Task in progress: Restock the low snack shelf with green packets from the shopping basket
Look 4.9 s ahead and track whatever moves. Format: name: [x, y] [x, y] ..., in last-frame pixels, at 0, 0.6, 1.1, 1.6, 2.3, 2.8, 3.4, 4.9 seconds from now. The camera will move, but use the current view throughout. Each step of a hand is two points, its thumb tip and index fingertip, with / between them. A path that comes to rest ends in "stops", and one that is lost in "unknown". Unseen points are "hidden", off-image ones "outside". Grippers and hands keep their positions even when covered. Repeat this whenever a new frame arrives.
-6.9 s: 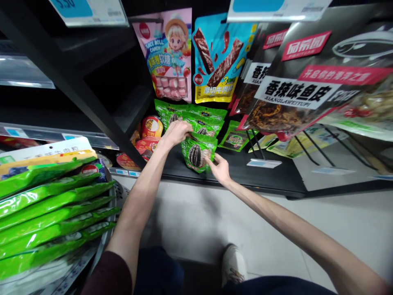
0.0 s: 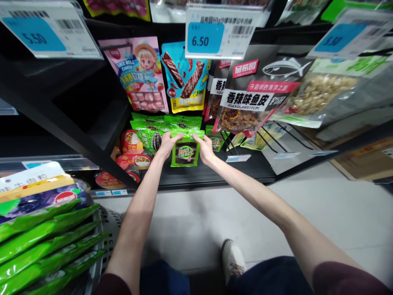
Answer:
small green snack packet: [185, 149] [185, 151] [185, 152] [186, 152] [185, 152] [185, 153] [185, 153] [210, 165]
left hand: [183, 135]/[182, 135] [187, 136]/[184, 135] [189, 138]/[186, 135] [189, 139]/[186, 138] [189, 137]/[185, 138] [190, 137]/[185, 138] [190, 138]/[185, 139] [215, 140]/[223, 139]

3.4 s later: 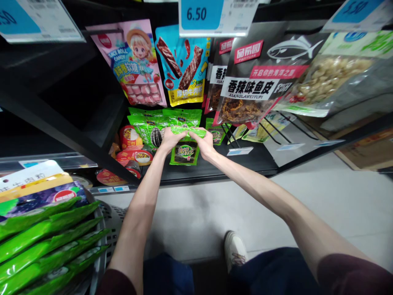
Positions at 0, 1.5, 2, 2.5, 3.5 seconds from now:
small green snack packet: [185, 147] [210, 159] [210, 160] [199, 166] [226, 161]
left hand: [189, 132]/[184, 133] [215, 133]/[224, 132] [215, 133]/[223, 133] [201, 145]/[196, 141] [233, 152]/[235, 148]

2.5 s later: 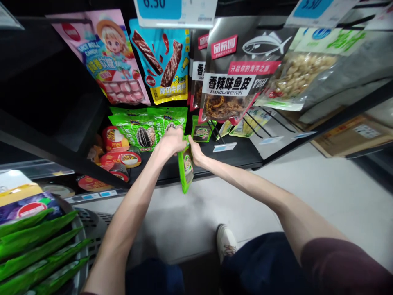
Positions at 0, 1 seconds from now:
small green snack packet: [186, 165] [213, 158]
left hand: [187, 143]/[182, 140] [218, 148]/[220, 145]
right hand: [188, 133]/[183, 141] [229, 149]/[233, 147]

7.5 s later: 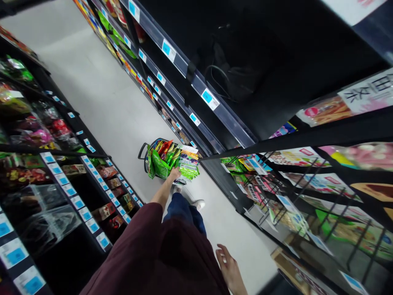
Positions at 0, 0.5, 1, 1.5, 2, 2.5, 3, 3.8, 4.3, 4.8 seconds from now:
small green snack packet: [187, 170] [187, 169] [189, 171] [203, 184] [268, 257] [276, 291] [275, 288] [273, 279] [273, 273] [273, 269]
left hand: [183, 171]/[181, 170] [180, 168]/[179, 166] [181, 165]/[181, 165] [205, 194]/[202, 190] [276, 254]/[273, 238] [281, 272]/[264, 268] [278, 270]/[259, 266] [273, 256]/[257, 255] [271, 251]/[254, 250] [273, 250]/[257, 250]
right hand: [218, 250]/[216, 246] [217, 246]/[215, 246] [218, 245]/[215, 242] [217, 232]/[227, 218] [277, 258]/[270, 246] outside/[290, 281] outside/[288, 277] [309, 290]/[294, 277] [307, 284]/[292, 268] [310, 283]/[286, 267]

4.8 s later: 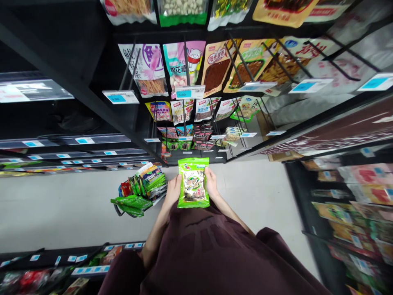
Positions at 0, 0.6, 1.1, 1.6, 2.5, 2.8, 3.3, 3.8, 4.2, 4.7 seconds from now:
small green snack packet: [193, 183] [193, 181] [196, 177] [190, 183] [182, 179] [183, 177] [183, 177] [183, 175] [199, 181] [201, 178]
right hand: [206, 169]/[202, 173] [204, 168]/[203, 172] [208, 166]/[204, 167] [198, 173]/[197, 166] [194, 175]/[203, 167] [195, 174]/[205, 166] [194, 174]/[204, 167] [195, 172]/[203, 165] [205, 166]/[199, 166] [209, 166]/[209, 165]

